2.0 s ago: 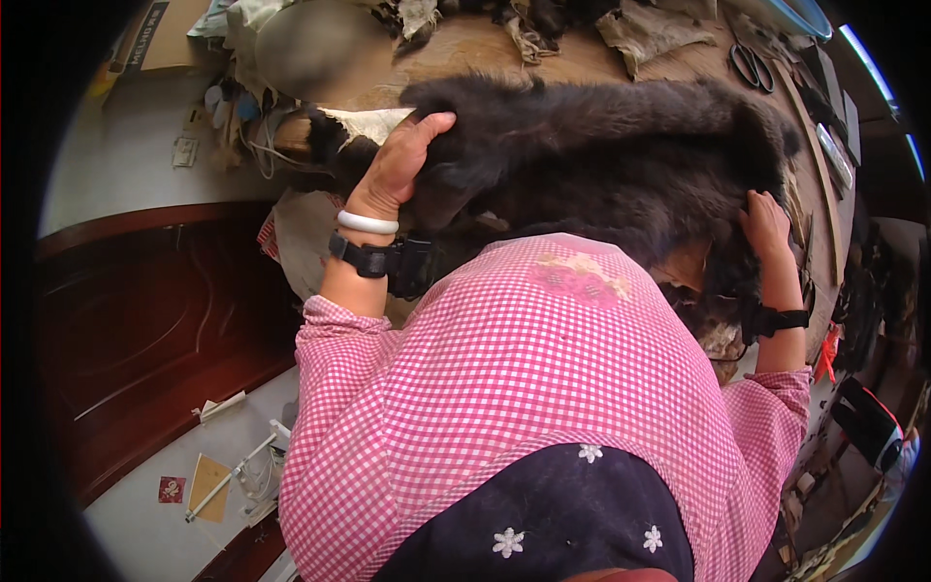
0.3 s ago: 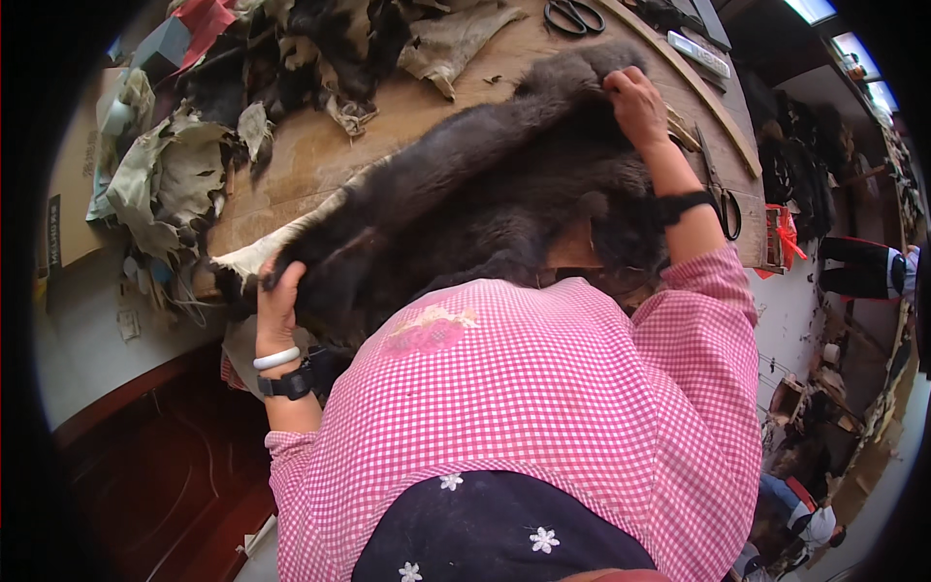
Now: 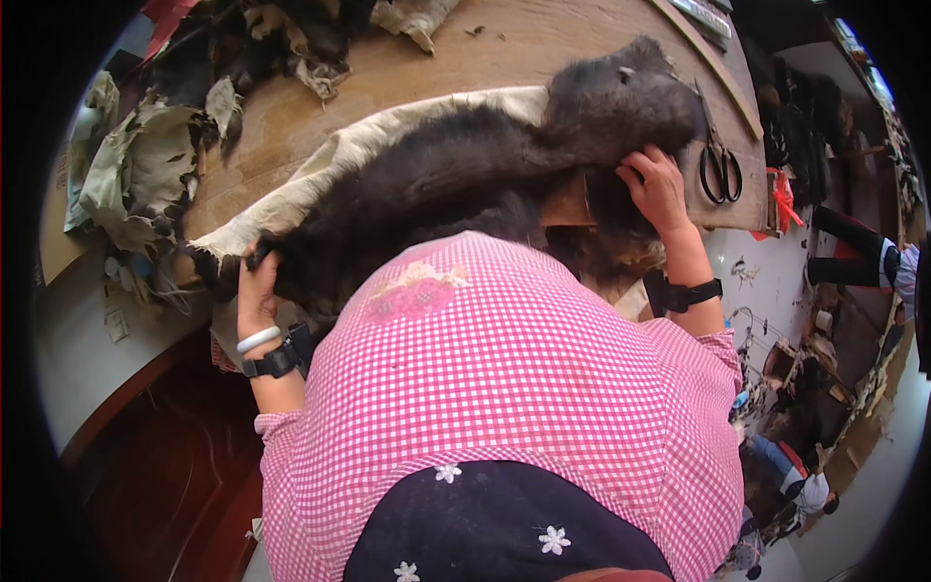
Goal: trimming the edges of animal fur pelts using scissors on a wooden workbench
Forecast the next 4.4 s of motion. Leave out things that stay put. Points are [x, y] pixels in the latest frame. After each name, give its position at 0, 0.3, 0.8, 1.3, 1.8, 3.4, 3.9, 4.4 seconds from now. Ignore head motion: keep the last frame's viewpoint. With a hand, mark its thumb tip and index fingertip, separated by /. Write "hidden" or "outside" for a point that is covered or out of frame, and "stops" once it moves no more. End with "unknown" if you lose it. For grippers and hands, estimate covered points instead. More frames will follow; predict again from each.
dark fur pelt: [451, 172] [453, 177] [456, 178] [463, 174] [460, 173] [387, 98] [313, 88] [360, 63]
left hand: [277, 248]/[280, 234] [279, 241]/[281, 227] [278, 256]/[271, 239] [283, 255]/[282, 232] [284, 227]/[280, 195] unknown
right hand: [623, 170]/[629, 165] [599, 141]/[605, 138] [596, 163]/[601, 154] [619, 115]/[622, 102] [582, 112]/[572, 99] [623, 19]/[628, 9] [343, 178]/[380, 140] outside

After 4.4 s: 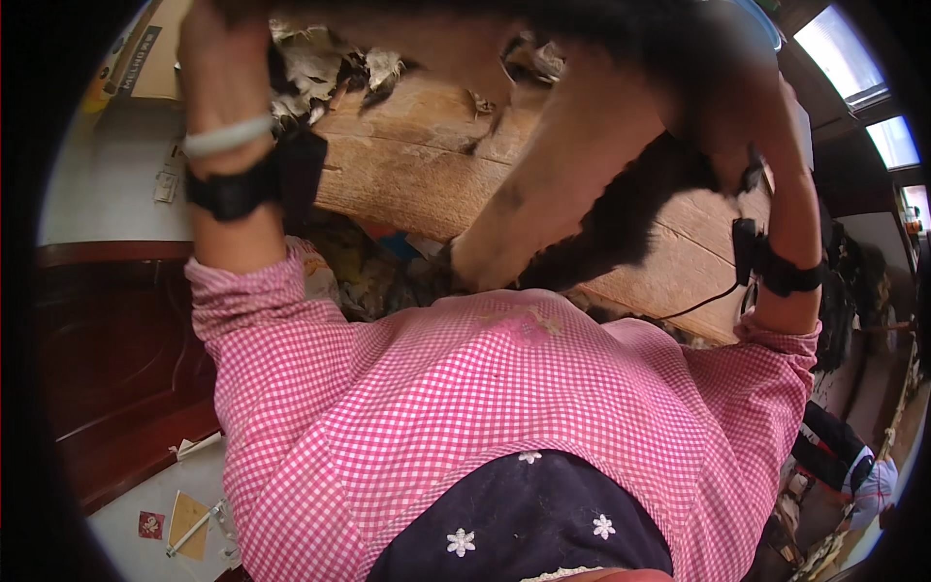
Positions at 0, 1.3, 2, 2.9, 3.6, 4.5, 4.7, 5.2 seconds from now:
dark fur pelt: [567, 102] [603, 149] [601, 152] [608, 151] [616, 165] [615, 156] stops
large black-handled scissors: [766, 289] [766, 289] [766, 289] [766, 289] [766, 289] [748, 281] [664, 277] [601, 221]
left hand: outside [487, 152]/[514, 160] [491, 170]/[511, 168] [514, 177]/[523, 173] [521, 160]/[523, 147] [532, 161]/[530, 147] stops
right hand: [739, 74]/[734, 53] [680, 164]/[668, 156] [517, 135]/[525, 136] [502, 138]/[514, 132] [632, 153]/[643, 153] [730, 291]/[734, 293] [651, 282]/[652, 275] [601, 235]/[613, 265]

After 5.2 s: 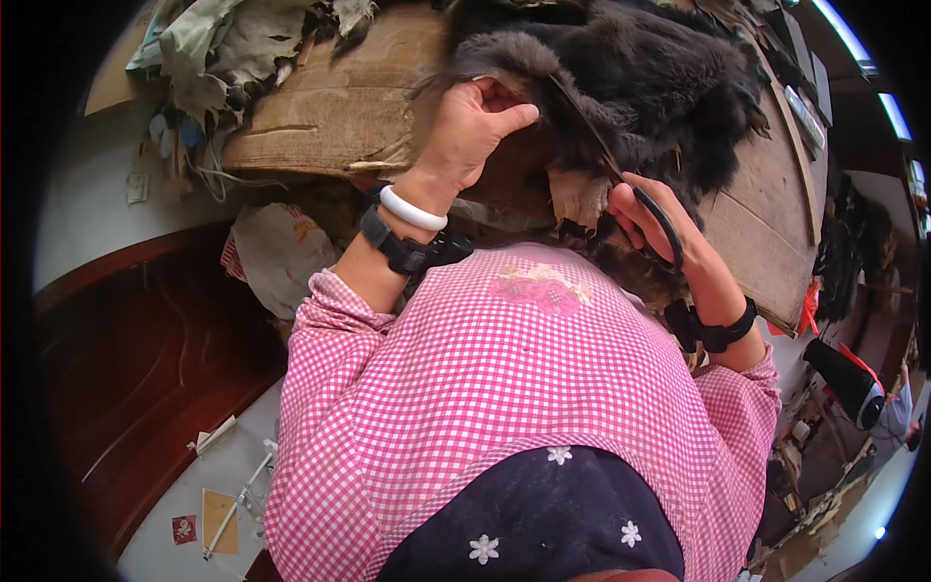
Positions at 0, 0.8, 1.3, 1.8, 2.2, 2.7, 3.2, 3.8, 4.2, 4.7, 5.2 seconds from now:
dark fur pelt: [626, 90] [630, 94] [633, 93] [626, 86] [622, 81] [612, 80] [599, 77] [596, 71] [593, 73] [593, 66] [606, 62]
large black-handled scissors: [618, 175] [612, 199] [600, 184] [593, 180] [582, 162] [575, 149] [554, 136] [553, 134] [552, 133] [529, 119] [581, 97]
left hand: [535, 111]/[529, 93] [527, 109]/[523, 93] [539, 117]/[535, 89] [533, 123]/[533, 89] [526, 127]/[529, 92] [494, 143]/[507, 110] [476, 108]/[470, 94] [487, 103]/[477, 85] [484, 107]/[482, 89] [480, 104]/[485, 87] [467, 113]/[476, 82]
right hand: [617, 188]/[627, 216] [623, 221]/[622, 242] [600, 188]/[605, 219] [602, 185]/[605, 219] [597, 154]/[599, 203] [598, 139]/[601, 185] [585, 148]/[595, 177] [580, 154]/[596, 175] [584, 148]/[591, 172] [555, 115]/[580, 162] [622, 117]/[615, 140]

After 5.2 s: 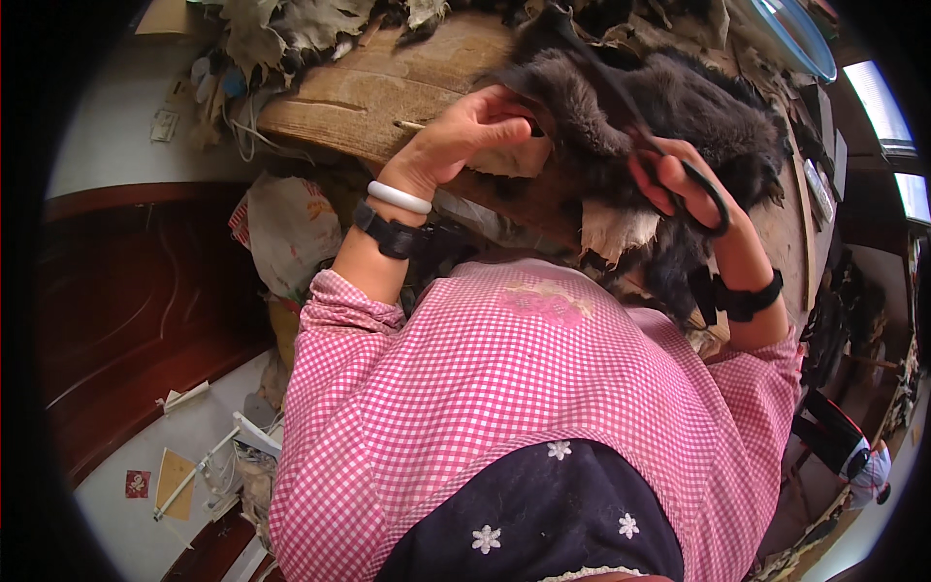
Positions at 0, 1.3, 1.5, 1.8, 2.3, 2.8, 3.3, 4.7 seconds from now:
dark fur pelt: [662, 116] [619, 102] [640, 102] [632, 104] [642, 111] [633, 108] [625, 109] [617, 125]
large black-handled scissors: [647, 145] [785, 303] stops
left hand: [531, 133]/[540, 106] [388, 16]/[397, 15] [370, 19]/[381, 16] [370, 5]/[363, 5] [579, 128]/[570, 145] [565, 54]/[576, 57] [606, 100]/[604, 90] [566, 143]/[574, 166]
right hand: [673, 170]/[655, 187] [729, 238]/[749, 229] [720, 208]/[741, 196] [728, 202]/[723, 210] [772, 229]/[735, 229] [789, 248]/[750, 225] [761, 241]/[726, 220] [714, 195]/[693, 170]

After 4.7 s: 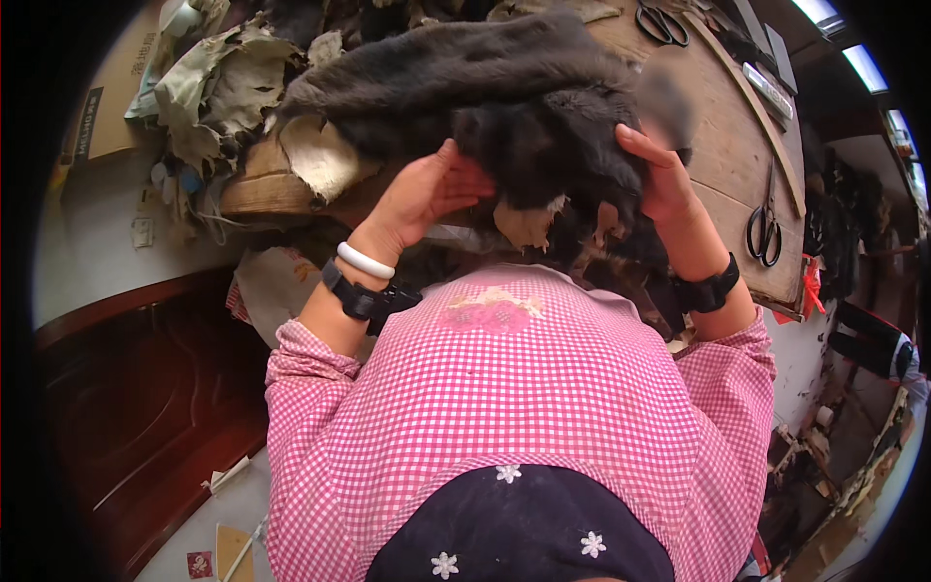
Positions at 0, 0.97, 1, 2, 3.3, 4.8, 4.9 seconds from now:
dark fur pelt: [495, 105] [452, 26] [440, 38] [461, 105] [503, 135] [523, 120] [522, 119]
left hand: [455, 143]/[480, 160] [368, 11]/[411, 9] [376, 23]/[417, 21] [463, 143]/[468, 130] [510, 181]/[522, 161] [539, 169]/[553, 152] [543, 165]/[556, 148]
right hand: [619, 129]/[590, 114] [589, 102]/[585, 78] [583, 119]/[582, 94] [610, 158]/[610, 159] [616, 166]/[614, 158] [600, 147]/[586, 141] [601, 146]/[587, 140]

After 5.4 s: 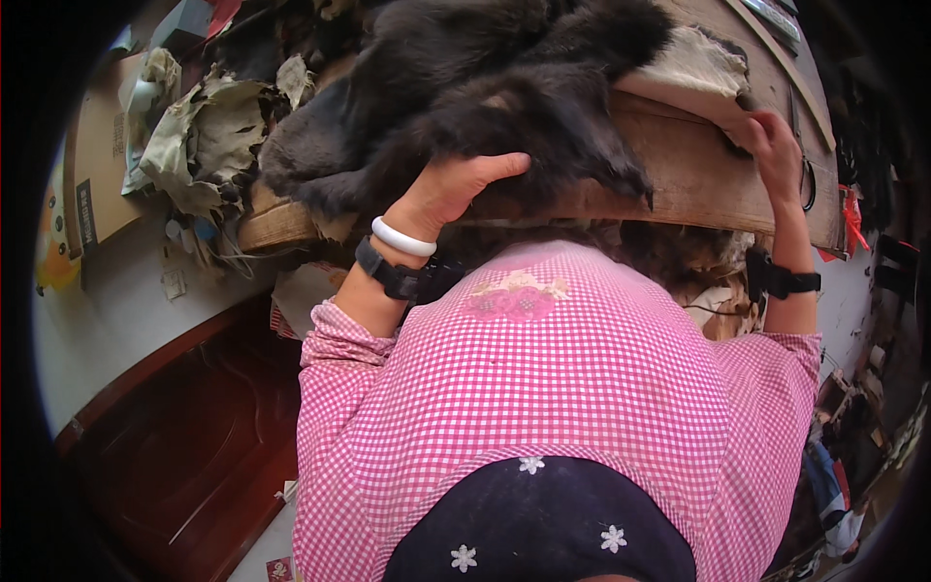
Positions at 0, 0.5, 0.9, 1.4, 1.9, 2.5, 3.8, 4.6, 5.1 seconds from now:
dark fur pelt: [473, 99] [482, 82] [473, 80] [475, 79] [475, 81] [472, 86] [458, 95] [454, 100] [444, 93]
large black-handled scissors: [801, 163] [794, 158] [782, 196] [647, 216] [616, 179] [601, 175] [595, 182] [552, 162] [552, 157]
left hand: [526, 159]/[533, 132] [543, 129]/[551, 107] [545, 115]/[549, 97] [535, 109]/[541, 98] [543, 122]/[550, 104] [553, 142]/[559, 118] [532, 144]/[536, 119] [522, 158]/[524, 129] [470, 126]/[464, 102]
right hand: [755, 124]/[759, 117] [794, 187]/[809, 188] [762, 206]/[770, 203] [671, 255]/[645, 237] [632, 203]/[608, 194] [612, 195]/[609, 204] [604, 192]/[620, 218] [571, 163]/[584, 205] [566, 164]/[593, 203]

